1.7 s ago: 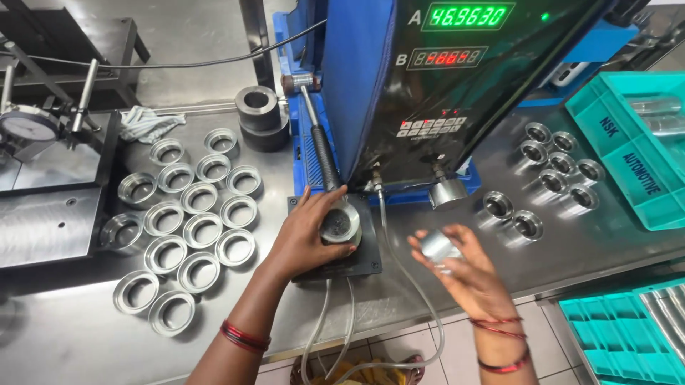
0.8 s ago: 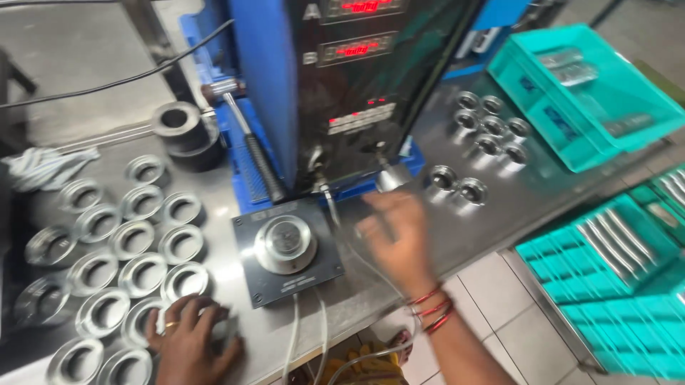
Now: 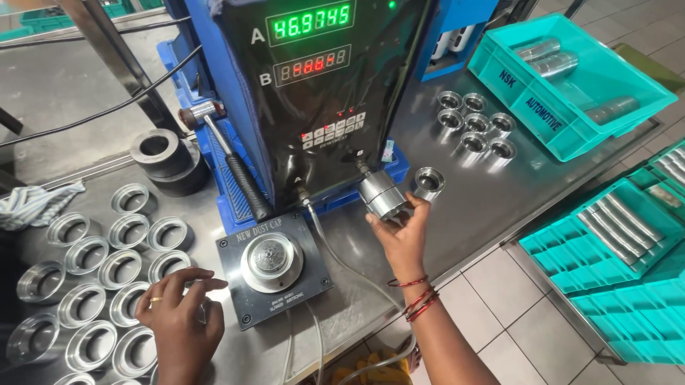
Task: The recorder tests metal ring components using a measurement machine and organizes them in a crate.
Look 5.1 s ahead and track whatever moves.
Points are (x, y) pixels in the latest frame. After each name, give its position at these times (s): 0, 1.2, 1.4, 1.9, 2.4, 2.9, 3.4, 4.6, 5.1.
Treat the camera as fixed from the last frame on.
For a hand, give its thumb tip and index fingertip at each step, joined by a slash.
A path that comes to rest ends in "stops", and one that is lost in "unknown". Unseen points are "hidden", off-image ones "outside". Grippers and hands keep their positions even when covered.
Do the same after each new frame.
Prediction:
steel ring cup: (272, 258) (272, 258) (274, 252) (213, 249) (233, 326) (218, 277) stops
steel ring cup: (385, 200) (387, 197) (388, 202) (286, 245) (276, 253) stops
steel ring cup: (429, 181) (429, 181) (429, 181) (429, 181) (429, 181) (426, 192) (384, 197) (389, 193) (389, 192)
left hand: (211, 306)/(220, 288) (239, 268)/(220, 233) (291, 279)/(257, 221) (241, 271)/(195, 217) (247, 346)/(224, 292) (220, 305)/(218, 275) (209, 302)/(207, 279) (204, 296)/(203, 278) (215, 287)/(213, 271)
right hand: (370, 218)/(405, 194) (398, 193)/(396, 190) (391, 201)/(390, 196) (271, 281)/(280, 216) (323, 238)/(328, 206) (415, 200)/(433, 178) (368, 217)/(406, 196) (376, 211)/(412, 194) (409, 187)/(399, 192)

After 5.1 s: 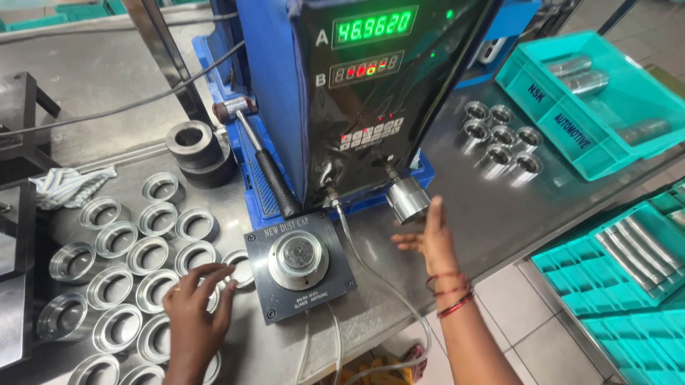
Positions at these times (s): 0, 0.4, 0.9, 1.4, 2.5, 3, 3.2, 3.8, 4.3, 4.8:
steel ring cup: (240, 268) (240, 268) (240, 268) (240, 268) (240, 268) (240, 268) (240, 268) (240, 268) (240, 268) (201, 309)
steel ring cup: (298, 255) (302, 257) (290, 262) (218, 286) hidden hidden hidden hidden hidden hidden
steel ring cup: (409, 201) (409, 201) (409, 233) (300, 260) stops
steel ring cup: (498, 156) (498, 156) (498, 156) (498, 156) (498, 156) (481, 177) (473, 205) (448, 226) (408, 203) (405, 203)
steel ring cup: (502, 136) (502, 136) (502, 136) (502, 136) (502, 136) (489, 155) (467, 179) (444, 199) stops
steel ring cup: (528, 138) (528, 138) (528, 138) (528, 138) (528, 138) (517, 155) (494, 171) (467, 189) stops
left hand: (233, 287)/(232, 271) (321, 285)/(291, 225) (301, 295)/(278, 238) (238, 308)/(185, 256) unknown
right hand: (431, 201)/(419, 205) (440, 204)/(408, 218) (416, 223)/(403, 229) (288, 288)/(299, 224) (513, 178)/(530, 164) (484, 177)/(490, 163) (475, 206)/(473, 185) (434, 237)/(456, 212) (390, 220)/(430, 200) (423, 210)/(414, 214)

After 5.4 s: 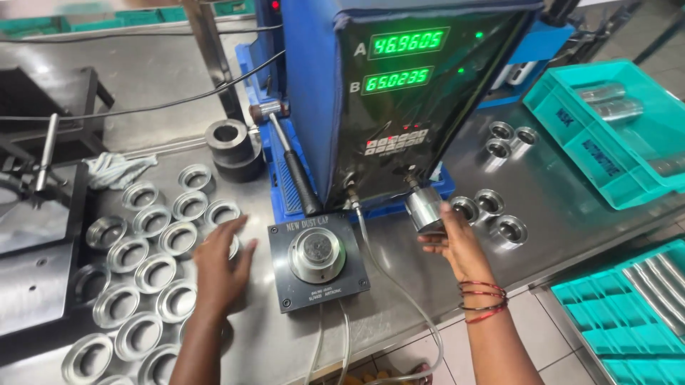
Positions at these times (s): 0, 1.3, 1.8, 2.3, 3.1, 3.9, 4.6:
steel ring cup: (316, 249) (253, 302) (247, 257) stops
steel ring cup: (426, 211) (309, 254) (309, 254) (309, 254) (309, 254) (218, 295) (253, 288)
steel ring cup: (462, 210) (448, 205) (439, 237) (423, 208) (424, 211) (310, 247) (301, 257)
steel ring cup: (511, 230) (511, 230) (511, 230) (511, 230) (511, 230) (511, 230) (487, 229)
left hand: (270, 251)/(256, 219) (265, 322)/(262, 282) (237, 297)/(249, 268) (223, 301)/(234, 278) (276, 259)/(253, 223) (255, 309)/(227, 255) (264, 314)/(255, 268)
right hand: (449, 207)/(435, 214) (440, 224)/(452, 202) (424, 244)/(448, 222) (405, 219)/(443, 206) (442, 211)/(431, 212) (293, 277)/(296, 224) (470, 239)/(496, 217)

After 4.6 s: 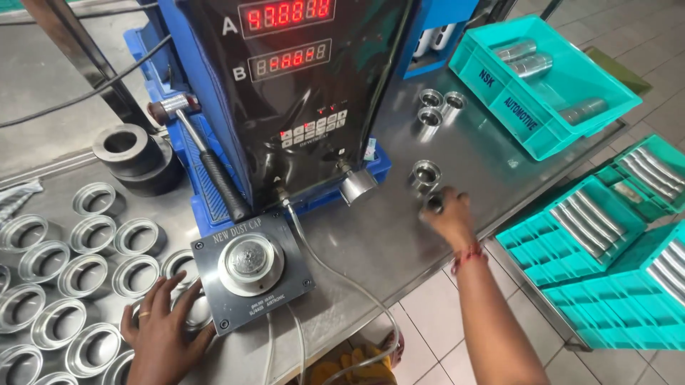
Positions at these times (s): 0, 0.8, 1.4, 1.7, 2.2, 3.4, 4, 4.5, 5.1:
steel ring cup: (194, 307) (179, 327) stops
steel ring cup: (249, 260) (249, 260) (252, 253) (246, 257) (215, 241) (162, 384) outside hidden hidden
steel ring cup: (436, 203) (365, 193) (365, 189) (365, 194) (285, 245) (253, 255) (253, 255) (253, 255) (246, 261)
steel ring cup: (425, 174) (425, 174) (425, 174) (425, 174) (425, 174) (429, 175) (365, 197) (370, 187) (361, 190)
left hand: (217, 328)/(199, 281) (185, 306)/(139, 267) (245, 279)/(213, 220) (216, 271)/(176, 229) (249, 268)/(173, 193) outside/(176, 344) outside/(143, 359) (189, 366)/(171, 337) (239, 288)/(201, 243)
right hand: (421, 215)/(443, 191) (371, 204)/(377, 194) (392, 192)/(377, 199) (361, 205)/(370, 192) (272, 279)/(286, 211) (418, 185)/(448, 158) (351, 220)/(386, 193) (388, 195)/(372, 199) (383, 189)/(375, 191)

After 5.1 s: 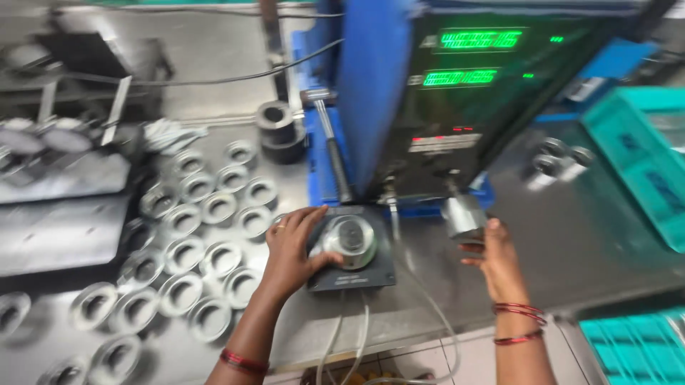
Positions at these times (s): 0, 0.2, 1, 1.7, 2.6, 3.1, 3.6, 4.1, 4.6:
steel ring cup: (349, 237) (355, 239) (274, 255) (294, 228) (286, 210) stops
steel ring cup: (464, 217) (471, 224) (353, 231) (361, 232) (361, 232) (361, 232) (361, 237) (356, 234) (341, 201)
steel ring cup: (546, 166) (546, 166) (546, 166) (546, 166) (507, 253) (478, 218) (474, 216) (471, 222) (387, 236)
left hand: (337, 256)/(322, 209) (343, 254)/(330, 210) (292, 273)/(270, 225) (306, 245)/(302, 199) (259, 228)/(246, 186) (264, 246)/(257, 204) (376, 267)/(353, 206) (335, 249)/(329, 202) (360, 232)/(340, 169)
right hand: (491, 222)/(476, 224) (475, 222)/(472, 223) (337, 253)/(349, 208) (538, 251)/(545, 241) (493, 260)/(515, 244) (456, 226)/(501, 219) (463, 226)/(492, 205) (469, 225)/(467, 227) (369, 258)/(382, 208)

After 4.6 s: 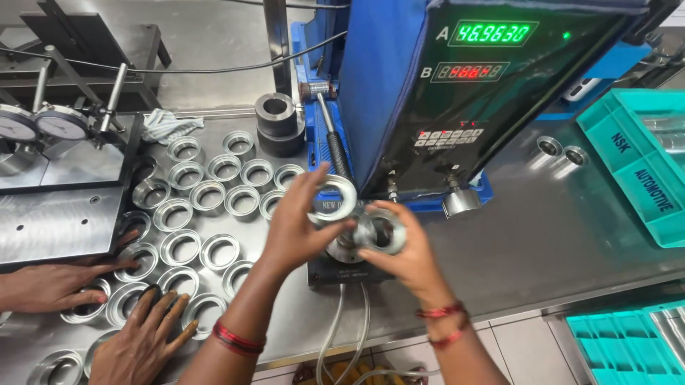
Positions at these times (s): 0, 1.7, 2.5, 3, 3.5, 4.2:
steel ring cup: (332, 199) (237, 223) (237, 231) stops
steel ring cup: (380, 232) (353, 229) stops
steel ring cup: (548, 147) (543, 177) (487, 240) (476, 211) (475, 207) (472, 240)
steel ring cup: (575, 156) (575, 179) (555, 245) stops
left hand: (353, 230)/(330, 166) (250, 237)/(249, 224) (272, 261)/(272, 250) (263, 262)/(263, 254) (357, 249)/(334, 207) (369, 261)/(352, 197)
right hand: (363, 255)/(374, 204) (530, 200)/(553, 174) (467, 252)/(494, 234) (455, 224)/(496, 218) (465, 219)/(511, 199) (480, 234)/(470, 229)

